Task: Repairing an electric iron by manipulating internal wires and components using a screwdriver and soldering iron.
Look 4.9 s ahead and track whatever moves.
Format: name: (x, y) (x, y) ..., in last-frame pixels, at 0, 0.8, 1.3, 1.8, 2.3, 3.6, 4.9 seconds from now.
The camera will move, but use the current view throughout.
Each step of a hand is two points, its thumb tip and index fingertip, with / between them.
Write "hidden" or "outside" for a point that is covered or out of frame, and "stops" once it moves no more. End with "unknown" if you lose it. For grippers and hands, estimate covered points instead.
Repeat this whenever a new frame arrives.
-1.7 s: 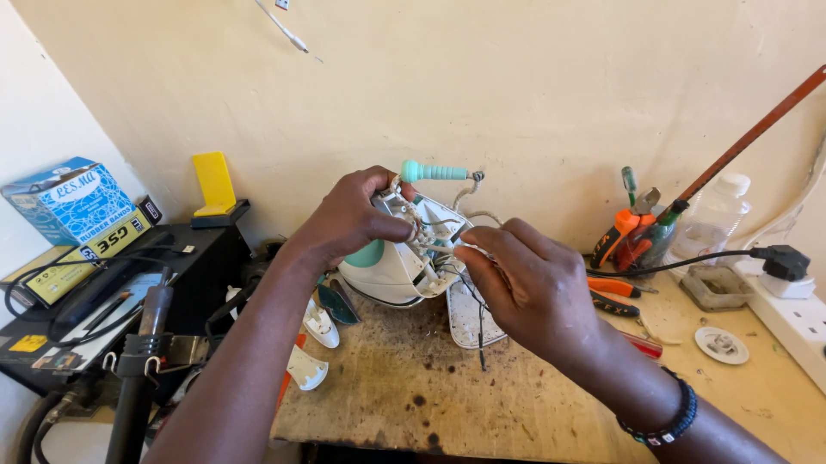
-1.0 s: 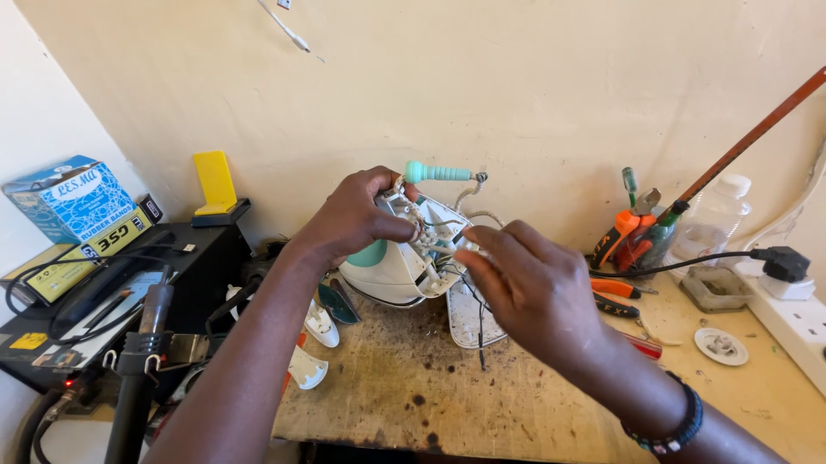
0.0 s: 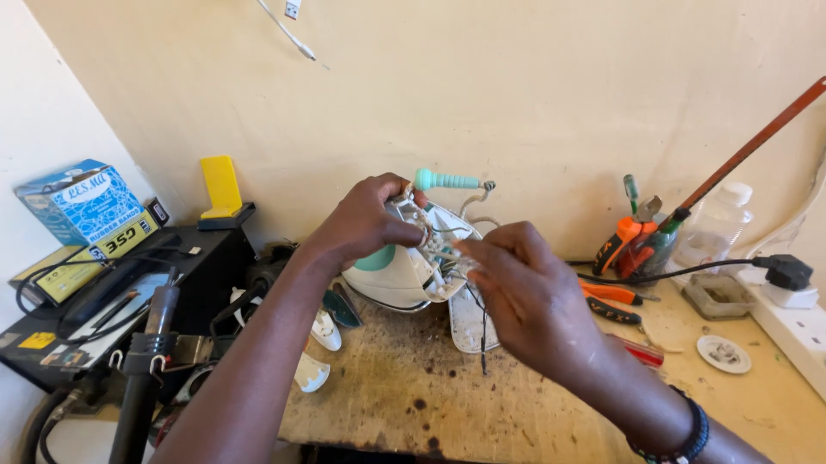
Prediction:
white and teal electric iron: (405, 260) (401, 264) (401, 266) (400, 262) (402, 261) (399, 291) (399, 314)
small silver screwdriver: (462, 259) (460, 266) (466, 269) (468, 259) (478, 251) (498, 275) (478, 294)
left hand: (419, 238)/(424, 207) (428, 236)/(431, 214) (431, 239)/(428, 215) (432, 233)/(426, 208) (434, 230)/(426, 210) (437, 263)/(435, 250) (408, 270)/(439, 269)
right hand: (478, 270)/(461, 235) (474, 270)/(480, 262) (475, 279)/(467, 253) (474, 268)/(473, 243) (482, 255)/(481, 231) (515, 307)/(508, 297) (444, 312)/(439, 301)

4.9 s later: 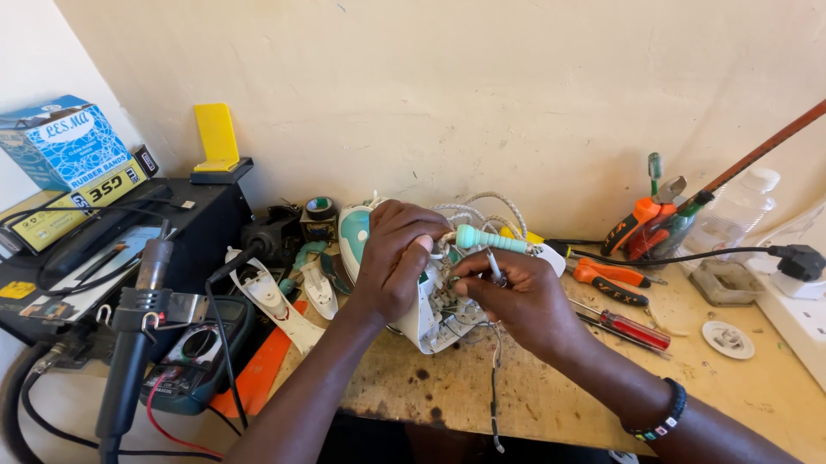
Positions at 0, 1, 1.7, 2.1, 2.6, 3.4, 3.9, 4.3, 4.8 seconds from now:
small silver screwdriver: (494, 267) (491, 279) (475, 303) (473, 315) (488, 283) (491, 276) (495, 265) (485, 285) (483, 308)
left hand: (423, 236)/(455, 238) (428, 247)/(451, 238) (427, 249)/(447, 241) (427, 251)/(447, 241) (428, 249)/(448, 240) (428, 253)/(446, 240) (442, 279)/(447, 241) (444, 298)/(443, 248) (421, 285)/(446, 244)
right hand: (457, 284)/(452, 272) (466, 292)/(460, 281) (467, 299)/(458, 285) (471, 307)/(466, 312) (455, 299)/(460, 302) (457, 295)/(455, 301) (458, 296)/(448, 288) (454, 293)/(447, 293) (446, 292)/(448, 294)

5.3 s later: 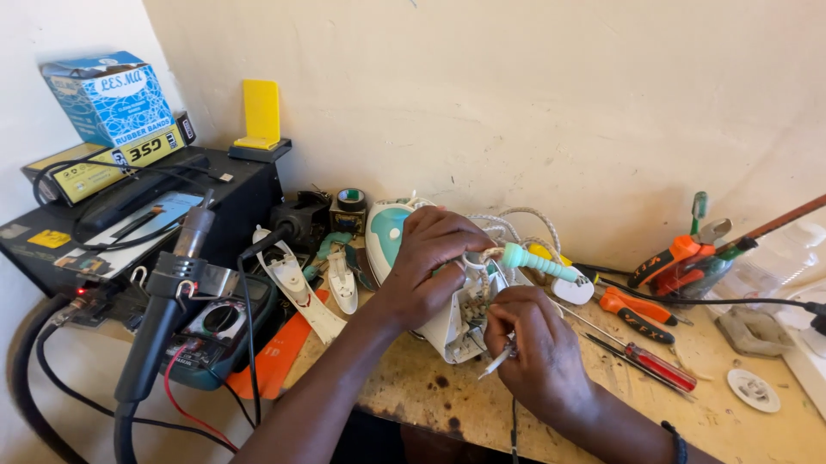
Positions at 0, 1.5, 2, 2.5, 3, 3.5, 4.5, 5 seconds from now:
small silver screwdriver: (498, 358) (498, 359) (511, 348) (496, 346) (500, 344) (494, 347) (536, 312) (535, 318)
left hand: (458, 269)/(490, 256) (461, 267)/(492, 250) (461, 267)/(491, 249) (461, 267)/(490, 248) (459, 269)/(491, 248) (464, 271)/(491, 250) (476, 289)/(499, 248) (488, 272)/(497, 247)

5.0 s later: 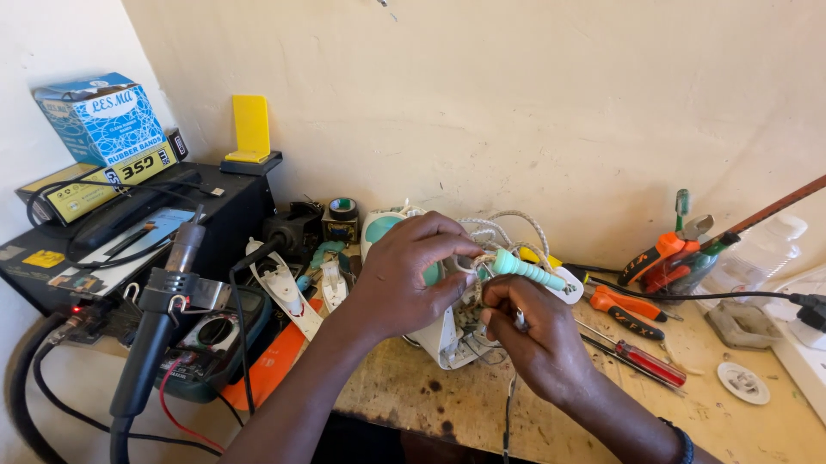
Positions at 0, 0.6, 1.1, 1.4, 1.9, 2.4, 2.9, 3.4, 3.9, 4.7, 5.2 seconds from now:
white and teal electric iron: (429, 293) (431, 292) (436, 289) (434, 289) (437, 288) (440, 287) (443, 287) (447, 285) (446, 286) (454, 283) (431, 268)
small silver screwdriver: (520, 318) (531, 314) (532, 325) (531, 326) (526, 309) (525, 305) (530, 306) (517, 336) (526, 323) (585, 259) (518, 263)
left hand: (472, 275)/(479, 250) (467, 277)/(478, 267) (477, 279)/(491, 257) (499, 313)/(503, 277) (475, 263)/(480, 255) (468, 263)/(468, 266) (474, 249)/(476, 253) (471, 267)/(476, 265) (473, 260)/(483, 251) (496, 300)/(465, 284) (435, 235)/(416, 251)
right hand: (486, 311)/(490, 316) (491, 319)/(494, 322) (503, 325)/(503, 333) (495, 322)/(514, 341) (489, 316)/(481, 309) (490, 307)/(482, 301) (495, 305)/(486, 302) (525, 324)/(486, 325) (489, 318)/(485, 305) (563, 275)/(542, 266) (536, 301)/(521, 292)

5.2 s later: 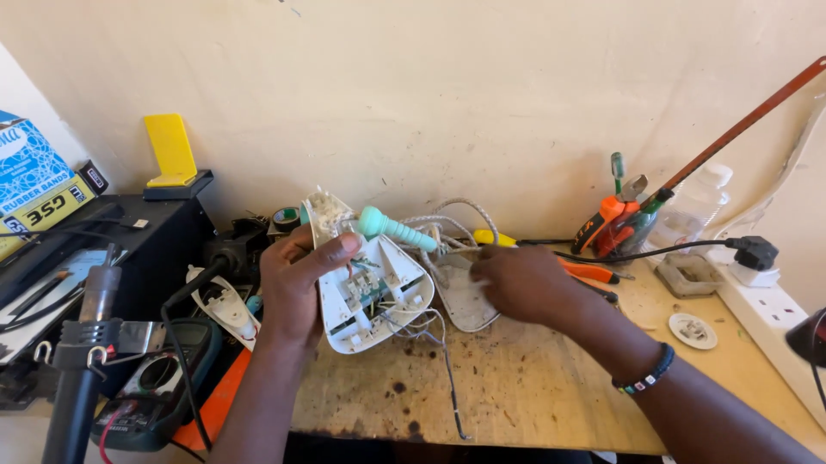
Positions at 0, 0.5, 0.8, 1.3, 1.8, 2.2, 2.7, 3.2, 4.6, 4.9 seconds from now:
white and teal electric iron: (361, 277) (385, 259) (396, 262) (397, 273) (398, 281) (398, 281) (393, 282) (391, 282) (381, 284) (380, 285)
small silver screwdriver: (465, 251) (476, 296) (510, 286) (513, 274) (509, 280) (492, 301) (499, 279) (495, 293) (461, 329) (466, 320)
white plastic iron heel cover: (466, 295) (478, 294) (500, 286) (500, 279) hidden hidden hidden hidden hidden hidden
left hand: (358, 242)/(345, 261) (392, 220)/(371, 241) (423, 233)/(403, 257) (430, 245)/(383, 274) (449, 262)/(412, 282) (448, 270)/(417, 278) (402, 246)/(403, 291) (410, 249)/(402, 291) (398, 253)/(408, 278) (397, 249)/(405, 285)
right hand: (487, 288)/(472, 280) (472, 320)/(464, 290) (523, 318)/(503, 289) (474, 312)/(473, 311) (463, 309)/(457, 295) (452, 288)/(443, 276) (462, 312)/(456, 300) (455, 296)/(452, 288) (464, 296)/(444, 285) (445, 280)/(435, 285)

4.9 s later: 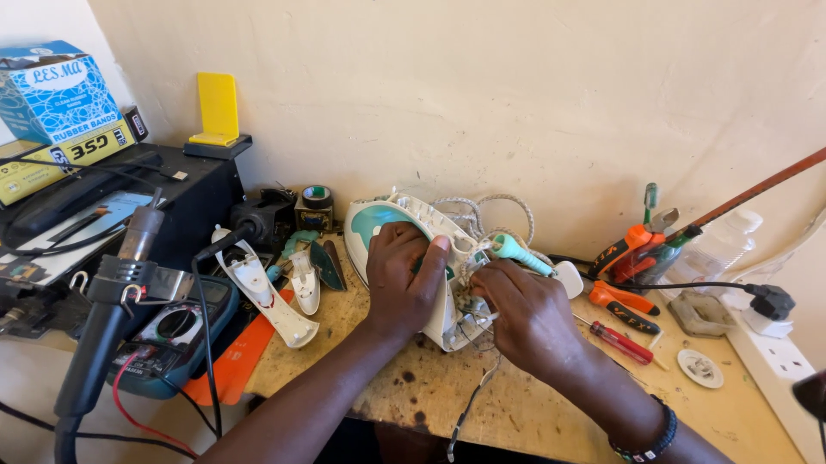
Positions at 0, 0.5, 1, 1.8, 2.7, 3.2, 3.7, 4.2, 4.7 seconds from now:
small silver screwdriver: (495, 319) (505, 306) (514, 294) (524, 300) (523, 289) (518, 283) (521, 292) (519, 313) (518, 308)
right hand: (483, 276)/(471, 279) (483, 274)/(478, 285) (484, 287)/(473, 283) (484, 281)/(476, 278) (475, 290)/(487, 288) (478, 288)/(485, 289) (474, 292)/(479, 297) (481, 296)/(475, 290) (481, 293)/(475, 293)

